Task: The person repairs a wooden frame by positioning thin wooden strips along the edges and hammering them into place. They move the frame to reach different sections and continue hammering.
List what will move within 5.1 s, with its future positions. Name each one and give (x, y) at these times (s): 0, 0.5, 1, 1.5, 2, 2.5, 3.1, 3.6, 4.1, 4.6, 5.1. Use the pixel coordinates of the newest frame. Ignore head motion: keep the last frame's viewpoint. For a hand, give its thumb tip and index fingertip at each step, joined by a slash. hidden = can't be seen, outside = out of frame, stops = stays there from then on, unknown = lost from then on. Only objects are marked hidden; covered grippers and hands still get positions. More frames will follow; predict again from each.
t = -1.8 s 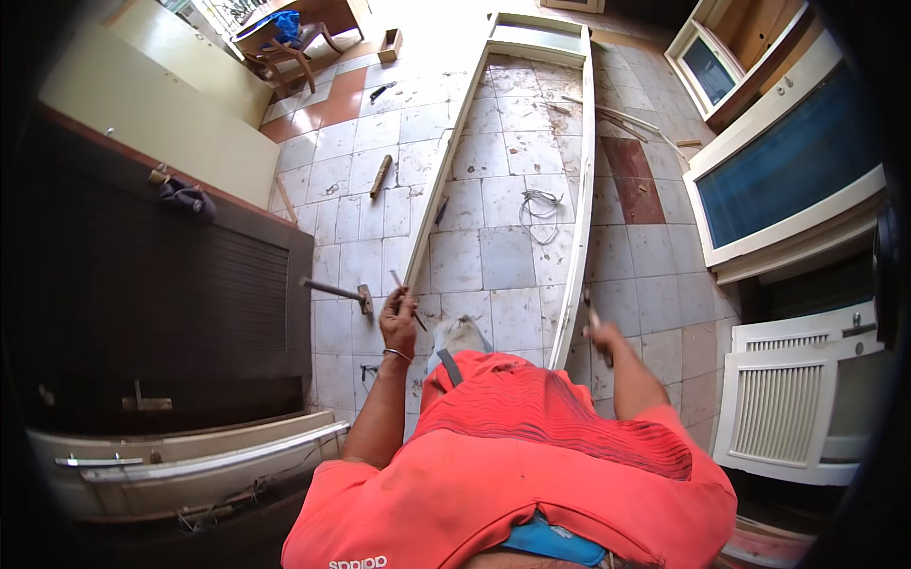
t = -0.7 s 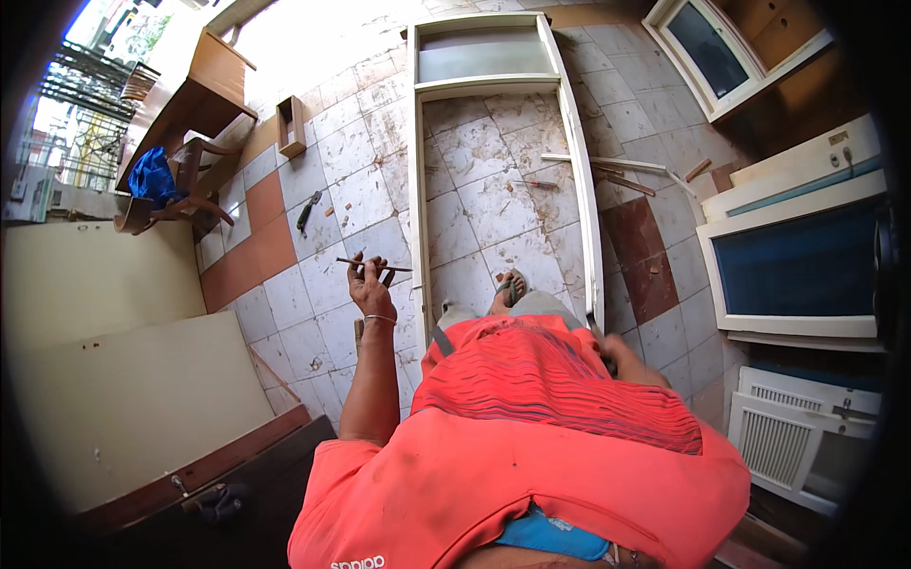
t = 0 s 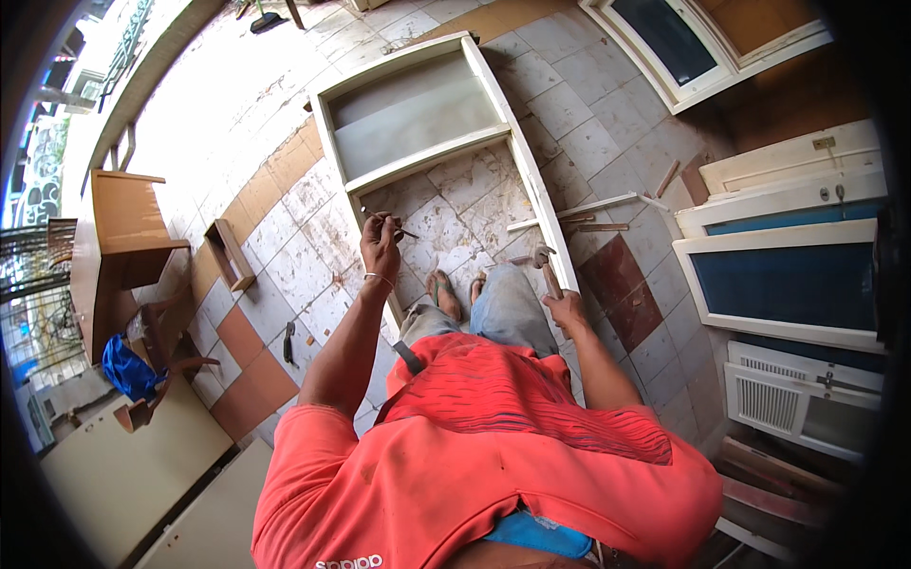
claw hammer with wooden handle: (551, 280) (550, 163) (537, 119) (532, 126) (531, 131) (522, 124) (519, 121) (514, 116) (504, 104) (506, 99) (529, 121)
thin metal chisel: (391, 228) (456, 101) (486, 99) (499, 102) (502, 103) (498, 101) (494, 95) (494, 99) (495, 98) (496, 96) (485, 89)
left hand: (386, 219)/(389, 215) (459, 101)/(456, 99) (488, 98)/(486, 98) (500, 100)/(499, 100) (502, 104)/(503, 104) (499, 101)/(498, 101) (494, 95)/(494, 95) (494, 100)/(496, 99) (496, 98)/(496, 98) (497, 99)/(498, 98) (484, 94)/(491, 91)
right hand: (543, 298)/(552, 303) (542, 174)/(547, 186) (528, 126)/(533, 138) (522, 134)/(529, 145) (520, 139)/(534, 150) (511, 133)/(528, 144) (509, 130)/(524, 141) (504, 125)/(522, 134) (500, 113)/(513, 118) (502, 107)/(514, 111) (520, 125)/(537, 131)

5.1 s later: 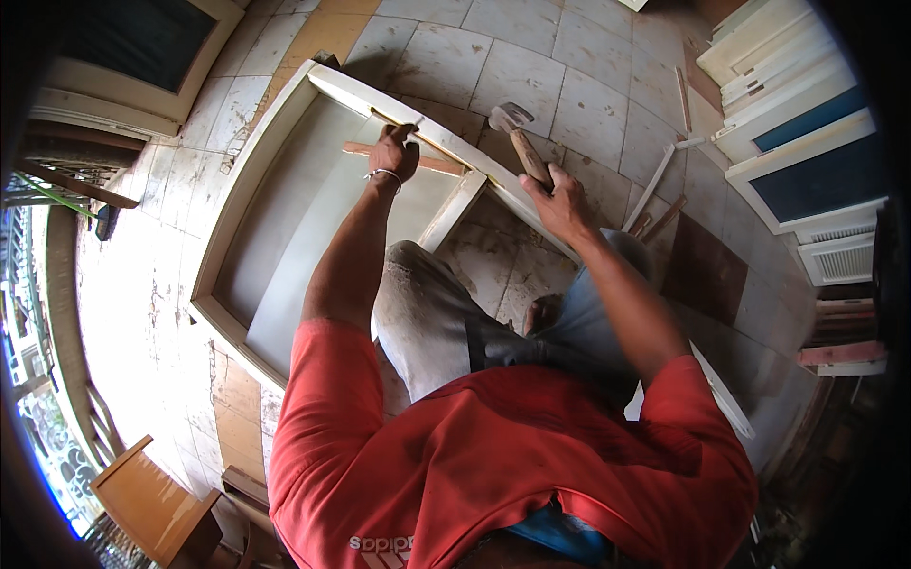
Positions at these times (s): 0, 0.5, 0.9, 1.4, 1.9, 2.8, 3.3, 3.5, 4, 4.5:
claw hammer with wooden handle: (528, 154) (543, 178) (530, 134) (582, 150) (319, 227) (255, 367) (247, 386) (249, 381) (265, 310) (323, 234)
thin metal chisel: (403, 131) (397, 155) (454, 146) (248, 397) (265, 395) (254, 376) (255, 379) (255, 375) (263, 376) (258, 318)
short wooden beading strip: (404, 158) (421, 138) (506, 156) hidden hidden hidden hidden hidden hidden hidden
short wooden beading strip: hidden hidden hidden (277, 390) (277, 390) (277, 390) (277, 390) (277, 390) (283, 370) (241, 332)
left hand: (407, 141)/(413, 127) (414, 158)/(401, 150) (475, 135)/(478, 135) (236, 396)/(228, 389) (262, 394)/(258, 391) (257, 373)/(254, 370) (256, 376)/(251, 373) (255, 373)/(253, 371) (266, 371)/(265, 369) (251, 289)/(248, 282)
right hand: (522, 176)/(550, 162) (523, 205)/(534, 196) (517, 163)/(524, 151) (579, 179)/(591, 163) (343, 263)/(335, 228) (274, 387)/(275, 363) (262, 398)/(264, 375) (263, 394)/(268, 372) (280, 332)/(295, 318) (330, 272)/(327, 240)

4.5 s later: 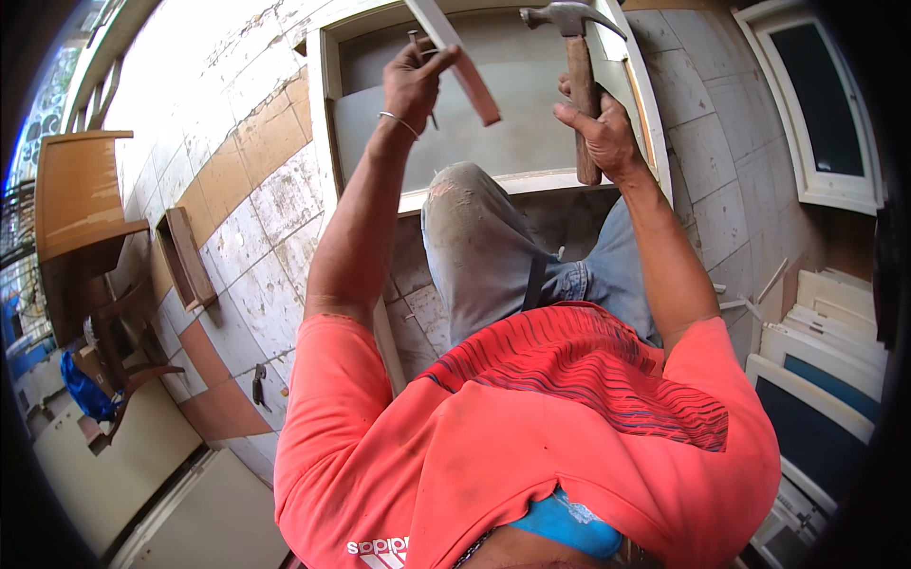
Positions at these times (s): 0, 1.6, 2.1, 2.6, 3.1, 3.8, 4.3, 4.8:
claw hammer with wooden handle: (581, 83) (637, 164) (625, 158) (622, 148) (632, 138) (631, 142) (703, 180) (673, 278)
thin metal chisel: (423, 78) (566, 143) (569, 141) (564, 145) (567, 146) (567, 150) (561, 149) (569, 201)
short wooden beading strip: (453, 57) (726, 287) stops
left hand: (455, 51)/(449, 47) (570, 136)/(572, 127) (577, 141)/(577, 133) (571, 138)/(572, 134) (573, 142)/(573, 140) (572, 144)/(571, 143) (573, 149)/(569, 147) (573, 224)/(584, 215)
right hand: (560, 109)/(565, 89) (634, 198)/(642, 184) (622, 184)/(628, 169) (626, 175)/(634, 141) (632, 176)/(641, 143) (635, 170)/(641, 140) (693, 189)/(695, 178) (670, 286)/(677, 280)

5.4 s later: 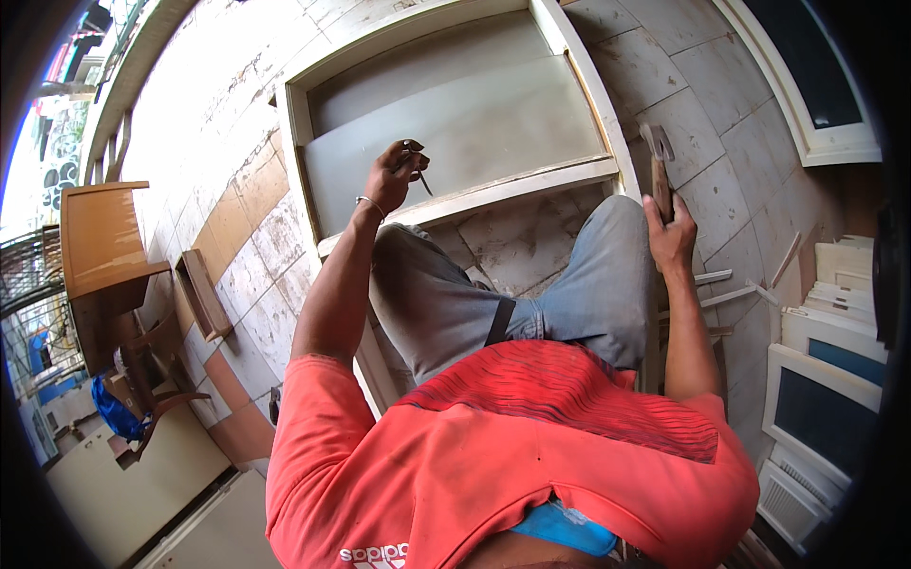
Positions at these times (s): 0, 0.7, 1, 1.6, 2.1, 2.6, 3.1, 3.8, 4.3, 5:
claw hammer with wooden handle: (660, 182) (443, 157) (423, 152) (422, 168) (423, 155) (437, 164) (665, 180) (670, 222) stops
thin metal chisel: (417, 168) (395, 188) (400, 187) (402, 188) (400, 189) (414, 201) (365, 199) (374, 145) (569, 159) (683, 210)
long wooden beading strip: (463, 193) (463, 193) (463, 193) (463, 193) (463, 193) (453, 193) (461, 176) (449, 135) (612, 128) (729, 247)
left hand: (416, 155)/(419, 149) (392, 174)/(396, 168) (399, 174)/(403, 169) (401, 180)/(405, 175) (402, 181)/(405, 177) (420, 210)/(425, 204) (416, 183)/(414, 170) (427, 144)/(435, 141) (608, 177)/(631, 160) (535, 119)/(527, 99)
right hand: (648, 198)/(661, 196) (439, 184)/(450, 167) (421, 173)/(427, 153) (418, 181)/(423, 154) (423, 187)/(429, 165) (435, 189)/(438, 174) (651, 199)/(669, 195) (683, 250)/(700, 246) (691, 259)/(701, 253) (674, 222)/(673, 207)

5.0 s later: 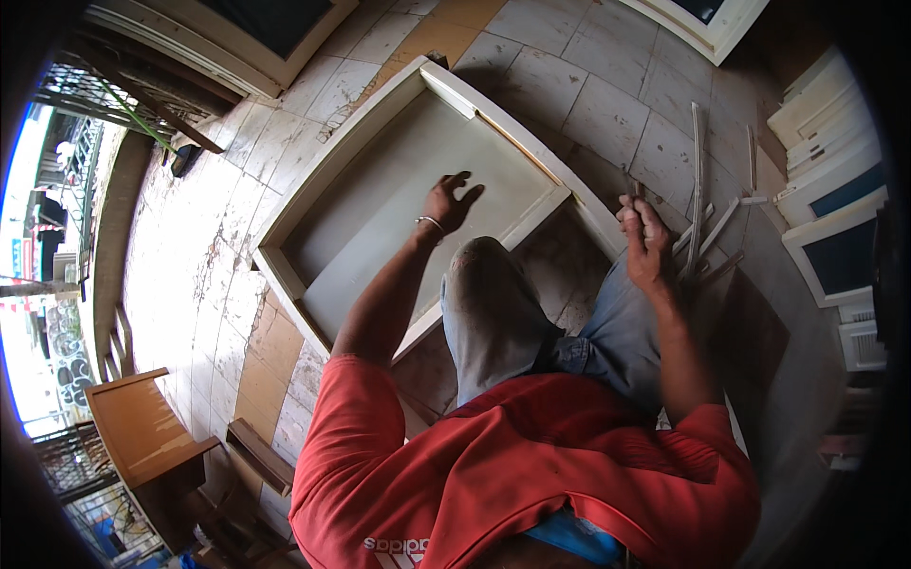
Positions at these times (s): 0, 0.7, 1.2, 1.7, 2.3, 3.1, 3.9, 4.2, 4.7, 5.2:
thin metal chisel: (635, 199) (731, 276) (719, 263) (695, 266) (696, 288) hidden hidden hidden hidden hidden
frosted glass pane: (420, 213) (443, 217) (436, 220) (428, 143) (593, 103) (765, 472) hidden hidden hidden hidden
left hand: (481, 191)/(466, 175) (393, 190)/(378, 210) (383, 184)/(369, 206) (354, 117)/(332, 145) outside unknown
right hand: (633, 214)/(627, 201) (726, 289)/(727, 282) (708, 290)/(711, 285) (689, 269)/(691, 277) (693, 301)/(692, 309) unknown

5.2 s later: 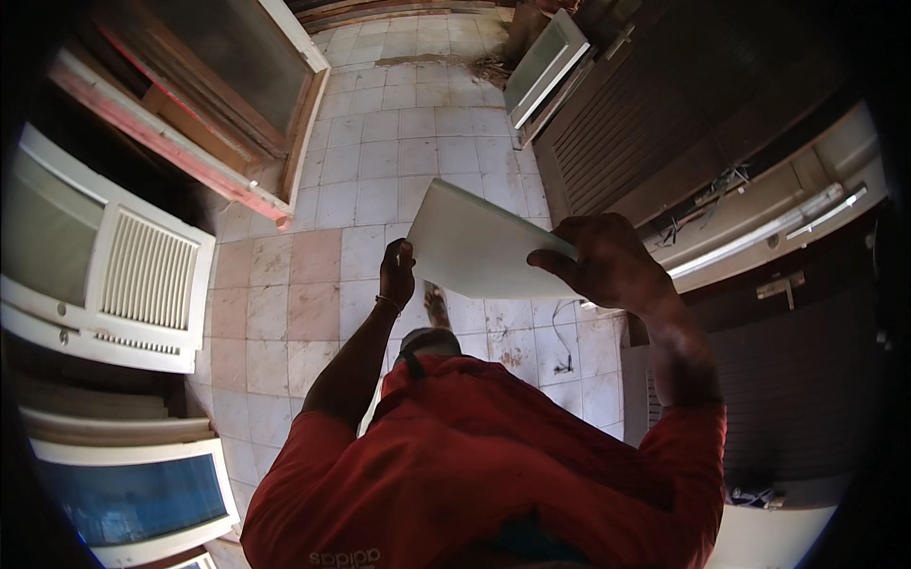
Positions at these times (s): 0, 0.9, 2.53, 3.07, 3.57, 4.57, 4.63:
frosted glass pane: (481, 249) (543, 73) (540, 68) (541, 70) (545, 72) hidden hidden
left hand: (404, 243)/(409, 242) (400, 147)/(399, 160) (425, 29)/(419, 37) (424, 26)/(418, 33) (434, 28)/(430, 30) (502, 122)/(501, 123) (510, 130)/(507, 130)
right hand: (539, 259)/(555, 252) (550, 33)/(559, 39) (539, 40)/(545, 47) (553, 45)/(559, 46) (451, 87)/(450, 96) (374, 152)/(367, 157) (375, 158)/(368, 163)

